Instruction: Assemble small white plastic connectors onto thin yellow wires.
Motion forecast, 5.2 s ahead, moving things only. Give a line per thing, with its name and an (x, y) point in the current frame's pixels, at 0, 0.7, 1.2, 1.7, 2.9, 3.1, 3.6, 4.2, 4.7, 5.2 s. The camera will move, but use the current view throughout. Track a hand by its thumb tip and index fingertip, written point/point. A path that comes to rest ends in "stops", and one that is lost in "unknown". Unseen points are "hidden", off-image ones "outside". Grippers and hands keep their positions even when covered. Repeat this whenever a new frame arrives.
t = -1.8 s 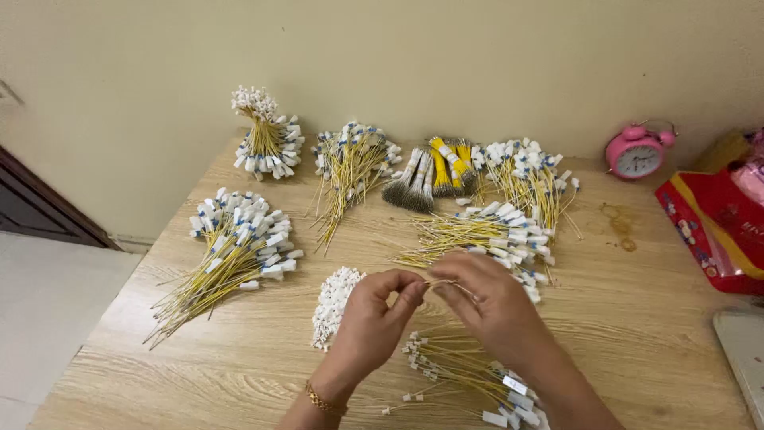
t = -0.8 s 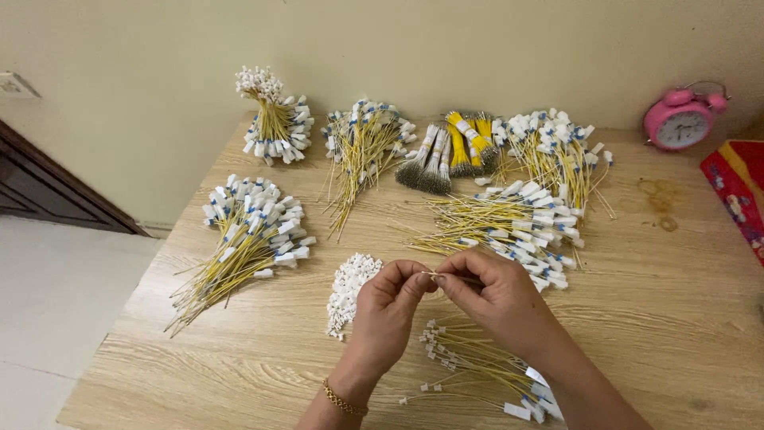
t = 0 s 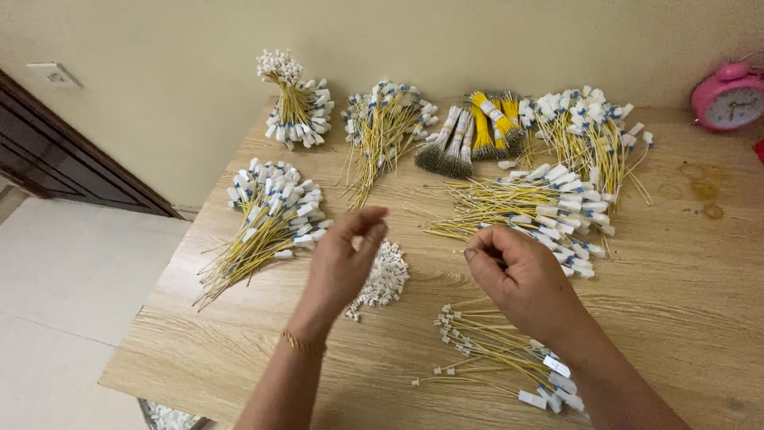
yellow wire with white end plug: (497, 262) (512, 256) (512, 260) (500, 265) (504, 269) (505, 270) (509, 275) (512, 287) stops
small white plastic connector: hidden hidden hidden (449, 262) (456, 268) (455, 269) (459, 274) (453, 264) stops
yellow wire with white end plug: hidden hidden hidden hidden hidden hidden hidden (478, 238) (492, 234) (510, 259)
left hand: (384, 228)/(385, 216) (406, 242)/(395, 242) (403, 244)/(403, 246) (445, 271)/(441, 260) (450, 277)/(452, 268) (445, 276)/(448, 266) (455, 285)/(457, 277) (448, 244)/(435, 235) (435, 255)/(432, 250) (490, 269)/(489, 265)
right hand: (471, 258)/(472, 264) (477, 262)/(472, 267) (479, 262)/(477, 268) (475, 269)/(472, 276) (473, 279)/(478, 283) (475, 279)/(478, 280) (468, 277)/(472, 285) (542, 262)/(532, 254) (521, 250)/(518, 238) (546, 264)/(534, 270)

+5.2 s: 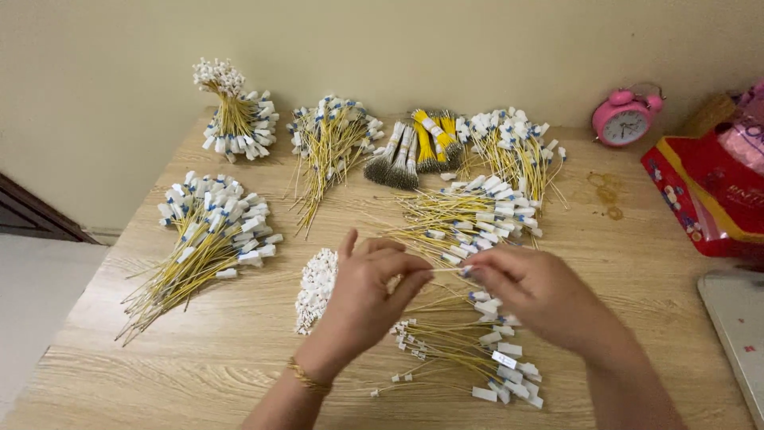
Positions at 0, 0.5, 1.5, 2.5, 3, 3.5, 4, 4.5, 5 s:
yellow wire with white end plug: (448, 270) (437, 282) (443, 280) (436, 286) (434, 288) (435, 292) stops
small white plastic connector: hidden hidden hidden (378, 281) (392, 288) (393, 290) (399, 291) stops
left hand: (429, 280)/(428, 277) (401, 289)/(402, 293) (371, 261)/(375, 245) (381, 288)/(382, 272) (385, 289)/(399, 279) (383, 288)/(400, 282) (392, 296)/(401, 286) stops
right hand: (479, 274)/(469, 279) (417, 284)/(408, 282) (420, 282)/(416, 281) (417, 293)/(411, 297) (416, 294)/(413, 300) (414, 301)/(415, 307) stops

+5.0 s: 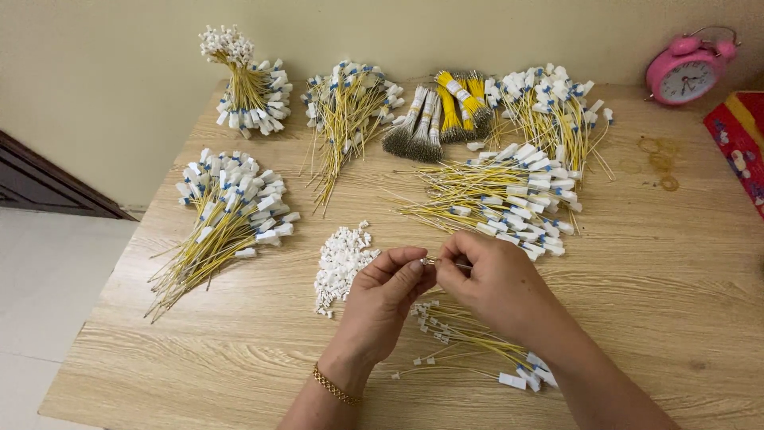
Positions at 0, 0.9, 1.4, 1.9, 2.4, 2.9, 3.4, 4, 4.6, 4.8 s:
bunch of yellow wires with connectors on both ends: (486, 339) (486, 339) (486, 339) (486, 339) (508, 327) (545, 342) (711, 268) (723, 285) stops
yellow wire with white end plug: hidden hidden hidden hidden hidden (494, 246) (494, 246) (504, 255) (512, 258) (479, 267)
left hand: (417, 268)/(421, 255) (424, 273)/(427, 264) (427, 272)/(430, 264) (425, 286)/(433, 274) (471, 288)/(453, 258) (459, 353)/(461, 294) (457, 314)/(460, 279) (468, 302)/(475, 268) (455, 272)/(460, 274) (458, 274)/(466, 274)
right hand: (440, 272)/(447, 279) (443, 273)/(444, 277) (440, 271)/(438, 278) (508, 262)/(506, 263) (485, 311)/(490, 265) (532, 357)/(526, 335) (692, 270)/(696, 254) (528, 269)/(531, 260) (556, 263)/(544, 248) (473, 273)/(463, 264)

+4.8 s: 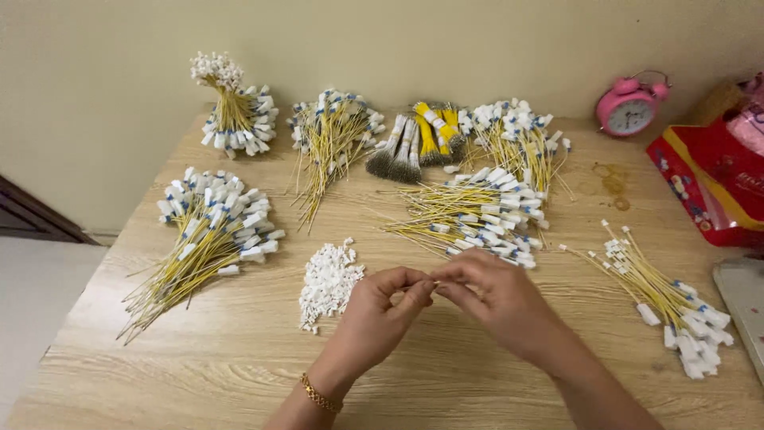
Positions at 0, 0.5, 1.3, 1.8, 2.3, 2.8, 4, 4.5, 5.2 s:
yellow wire with white end plug: (448, 283) (423, 279) (445, 280) (460, 278) (456, 287) (458, 286) (459, 290) (456, 290) (461, 296)
left hand: (429, 291)/(437, 291) (404, 287)/(410, 280) (367, 246)/(348, 228) (361, 246)/(354, 249) (414, 292)/(417, 280) (414, 297)/(419, 285) (414, 302)/(418, 291) stops
right hand: (443, 289)/(433, 281) (437, 289)/(431, 288) (430, 286)/(426, 283) (437, 285)/(432, 285) (440, 296)/(437, 301) (441, 295)/(439, 301) (432, 304)/(430, 308) (432, 300)/(428, 303) (449, 220)/(453, 227)

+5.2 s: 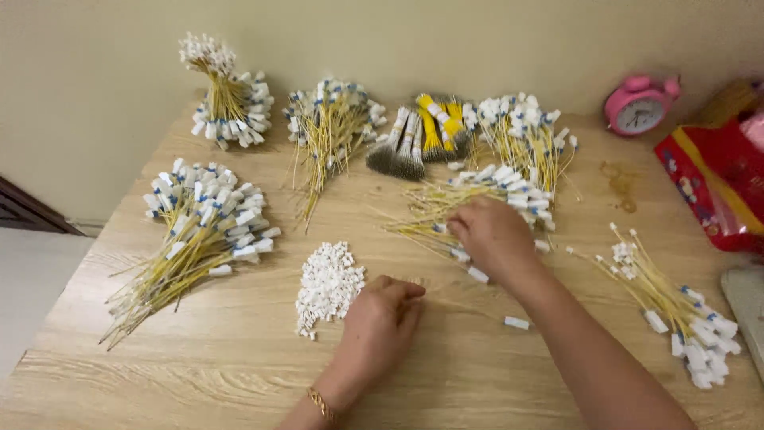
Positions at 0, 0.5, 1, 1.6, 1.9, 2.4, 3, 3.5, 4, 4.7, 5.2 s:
yellow wire with white end plug: hidden (417, 221) (411, 216) (451, 247) (436, 274) (437, 282) (434, 302) (445, 286) (443, 287) (448, 299) (449, 300)
small white plastic connector: hidden hidden hidden hidden hidden hidden hidden hidden (392, 281) (406, 300) (407, 300)
left hand: (415, 307)/(419, 296) (401, 274)/(400, 250) (398, 276)/(395, 249) (407, 268)/(409, 268) (396, 276)/(400, 286) (397, 286)/(404, 286) (391, 308)/(397, 305) (339, 245)/(331, 242) (394, 285)/(393, 274) (399, 305)/(403, 297) (400, 306)/(404, 297)
right hand: (452, 220)/(455, 227) (457, 219)/(454, 226) (444, 213)/(445, 214) (507, 237)/(491, 232) (420, 282)/(415, 274) (418, 286)/(413, 288) (414, 309)/(412, 310) (419, 292)/(417, 293) (420, 293)/(419, 298) (427, 301)/(429, 312) (427, 303)/(427, 312)

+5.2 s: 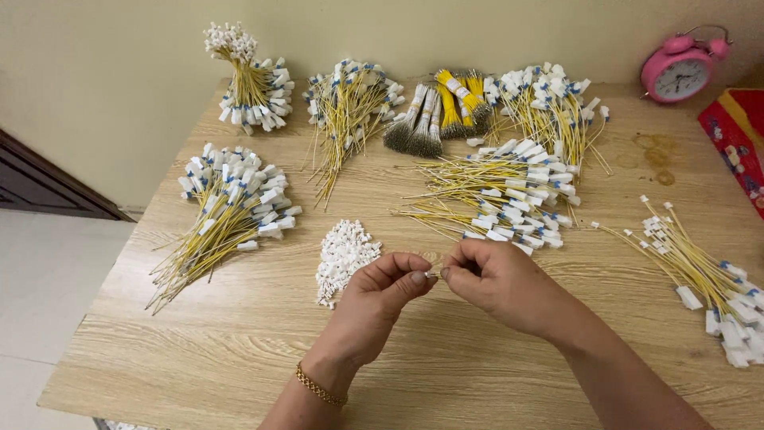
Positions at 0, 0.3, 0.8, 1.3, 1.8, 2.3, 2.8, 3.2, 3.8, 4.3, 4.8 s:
yellow wire with white end plug: hidden hidden hidden (461, 243) (484, 259) (483, 260) (462, 266) (469, 262) (466, 274) (473, 250) (474, 252)
left hand: (422, 279)/(426, 271) (424, 279)/(430, 273) (427, 289)/(436, 282) (428, 299)/(430, 287) (473, 267)/(467, 228) (419, 281)/(423, 285) (428, 275)/(430, 273) (425, 274)/(429, 265) (411, 275)/(418, 274) (357, 226)/(349, 226) (390, 248)/(388, 247)
right hand: (450, 277)/(450, 286) (449, 277)/(449, 283) (446, 291)/(449, 294) (483, 260)/(492, 249) (507, 270)/(497, 277) (553, 251)/(538, 262) (448, 273)/(440, 270) (449, 266)/(446, 275) (444, 284)/(441, 286) (451, 260)/(448, 263) (452, 259)/(449, 266)

